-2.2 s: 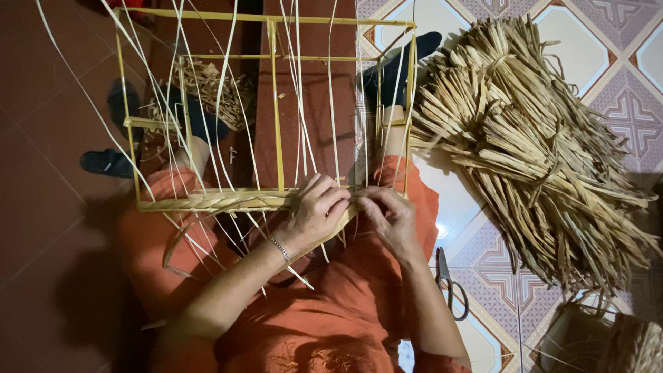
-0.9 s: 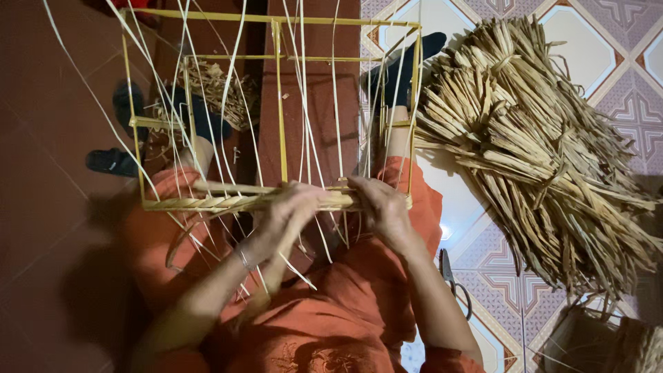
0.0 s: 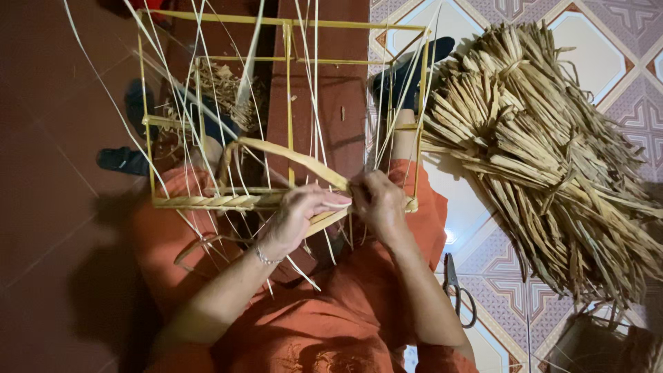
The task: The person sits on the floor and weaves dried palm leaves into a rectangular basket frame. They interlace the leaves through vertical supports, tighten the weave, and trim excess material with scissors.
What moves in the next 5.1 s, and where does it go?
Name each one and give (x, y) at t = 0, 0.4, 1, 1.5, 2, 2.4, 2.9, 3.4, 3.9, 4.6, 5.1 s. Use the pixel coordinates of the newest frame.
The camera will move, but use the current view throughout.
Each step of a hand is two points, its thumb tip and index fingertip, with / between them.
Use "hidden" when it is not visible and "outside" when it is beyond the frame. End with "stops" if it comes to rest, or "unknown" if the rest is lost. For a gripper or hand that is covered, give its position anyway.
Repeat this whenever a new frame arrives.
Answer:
left hand: (318, 187)/(329, 199) (315, 193)/(304, 187) (288, 148)/(291, 124) (290, 199)/(281, 201) (301, 236)/(287, 202) (297, 173)/(297, 170) (329, 172)/(330, 168) (318, 196)/(314, 151) (303, 192)/(299, 157) (295, 208)/(282, 189) (308, 185)/(304, 182)
right hand: (353, 184)/(356, 181) (352, 187)/(355, 183) (359, 186)/(361, 180) (356, 185)/(358, 187) (348, 186)/(342, 173) (344, 198)/(344, 190) (350, 189)/(351, 187) (339, 195)/(336, 189) (340, 191)/(343, 191) (335, 184)/(350, 160) (338, 195)/(337, 187)

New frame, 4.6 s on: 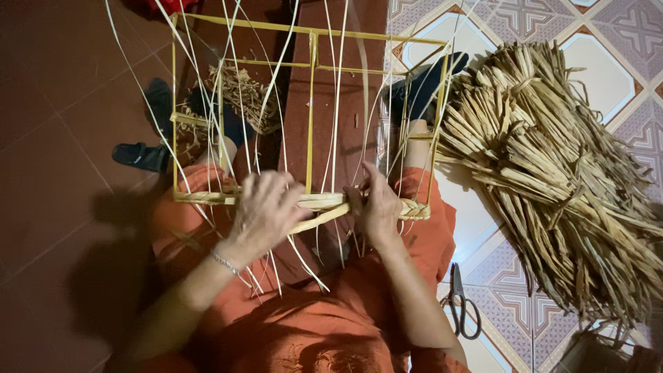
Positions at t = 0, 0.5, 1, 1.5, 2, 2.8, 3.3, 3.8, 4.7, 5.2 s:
left hand: (310, 208)/(299, 189) (324, 186)/(320, 184) (330, 165)/(334, 163) (318, 183)/(313, 163) (300, 217)/(300, 220) (303, 238)/(294, 221) (313, 197)/(316, 191) (301, 180)/(309, 190) (288, 199)/(278, 192) (284, 188)/(284, 187)
right hand: (349, 187)/(366, 164) (351, 198)/(350, 191) (352, 187)/(354, 183) (343, 198)/(336, 194) (345, 188)/(349, 192) (327, 198)/(326, 188) (336, 195)/(341, 192) (337, 190)/(340, 185) (325, 187)/(338, 163) (317, 200)/(318, 193)

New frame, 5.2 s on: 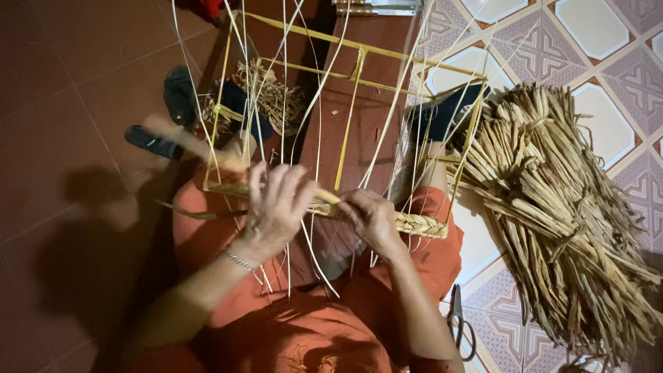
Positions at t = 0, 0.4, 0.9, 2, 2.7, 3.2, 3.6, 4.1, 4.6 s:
rectangular basket frame with woven leaf edge: (343, 133) (344, 134) (343, 134) (341, 140) (338, 139) (328, 136) (333, 131) (338, 129) (327, 127)
left hand: (313, 190)/(312, 190) (326, 179)/(331, 159) (304, 178)/(312, 187) (214, 161)/(228, 174) (205, 158)/(224, 173) (194, 152)/(213, 168) (174, 153)/(165, 142) (437, 208)/(441, 205) (427, 161)/(427, 157)
right hand: (341, 206)/(342, 199) (346, 193)/(343, 187) (340, 193)/(343, 189) (368, 63)/(359, 67) (358, 66)/(364, 69) (341, 140)/(349, 117) (342, 156)/(339, 138) (408, 211)/(423, 196) (456, 181)/(443, 177)

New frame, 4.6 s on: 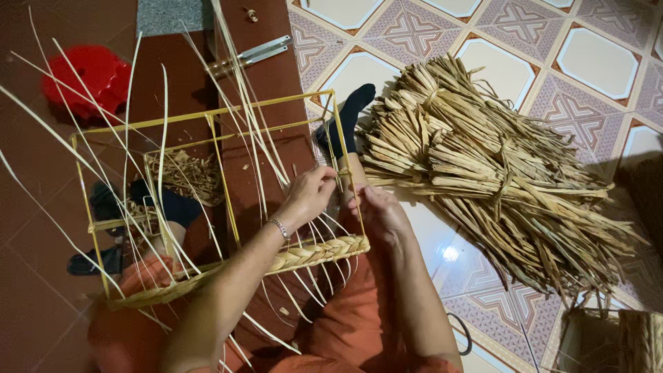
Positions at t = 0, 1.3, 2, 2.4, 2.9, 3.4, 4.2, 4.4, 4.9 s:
rectangular basket frame with woven leaf edge: (222, 194) (223, 194) (225, 197) (224, 198) (224, 195) (241, 192) stops
left hand: (333, 182)/(334, 177) (348, 132)/(351, 136) (344, 114)/(353, 119) (353, 149)/(353, 143) (349, 132)/(358, 133) (319, 165)/(319, 156) (232, 121)/(237, 128) (222, 119)/(233, 124) (229, 138)/(219, 122)
right hand: (367, 188)/(356, 189) (356, 198)/(348, 204) (358, 201)/(353, 202) (358, 200)/(353, 200) (361, 206)/(352, 203) (367, 196)/(360, 201) (364, 199)/(361, 200) stops

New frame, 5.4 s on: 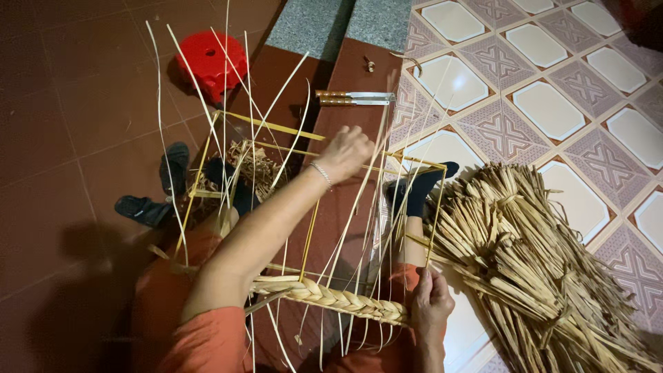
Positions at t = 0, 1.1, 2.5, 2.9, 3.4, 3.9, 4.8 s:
left hand: (361, 149)/(363, 150) (420, 159)/(422, 165) (301, 99)/(299, 105) (294, 135)/(296, 140) (300, 126)/(291, 134) (258, 125)/(254, 131) (236, 120)/(239, 121)
right hand: (424, 274)/(417, 273) (425, 277)/(418, 277) (431, 276)/(427, 275) (433, 273)/(429, 272) stops

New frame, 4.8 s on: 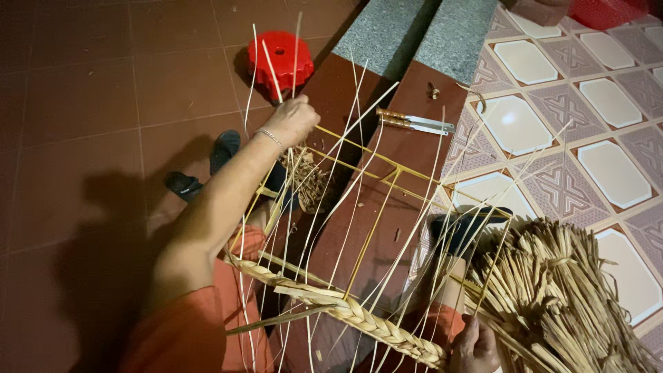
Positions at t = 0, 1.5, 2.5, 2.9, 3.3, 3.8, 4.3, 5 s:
rectangular basket frame with woven leaf edge: (368, 236) (376, 236) (381, 236) stops
left hand: (305, 126)/(307, 128) (287, 162)/(281, 168) (271, 189)/(272, 184) (270, 193)/(273, 179) (285, 191)/(283, 192) (291, 190)/(288, 187) (283, 182)/(290, 181) (289, 186)/(290, 176)
right hand: (473, 321)/(467, 320) (483, 323)/(479, 324) (490, 324)/(484, 324) (493, 326)/(483, 329) (491, 329)/(484, 326) (487, 326)/(480, 321) (492, 332)/(485, 332) (489, 328)/(479, 325)

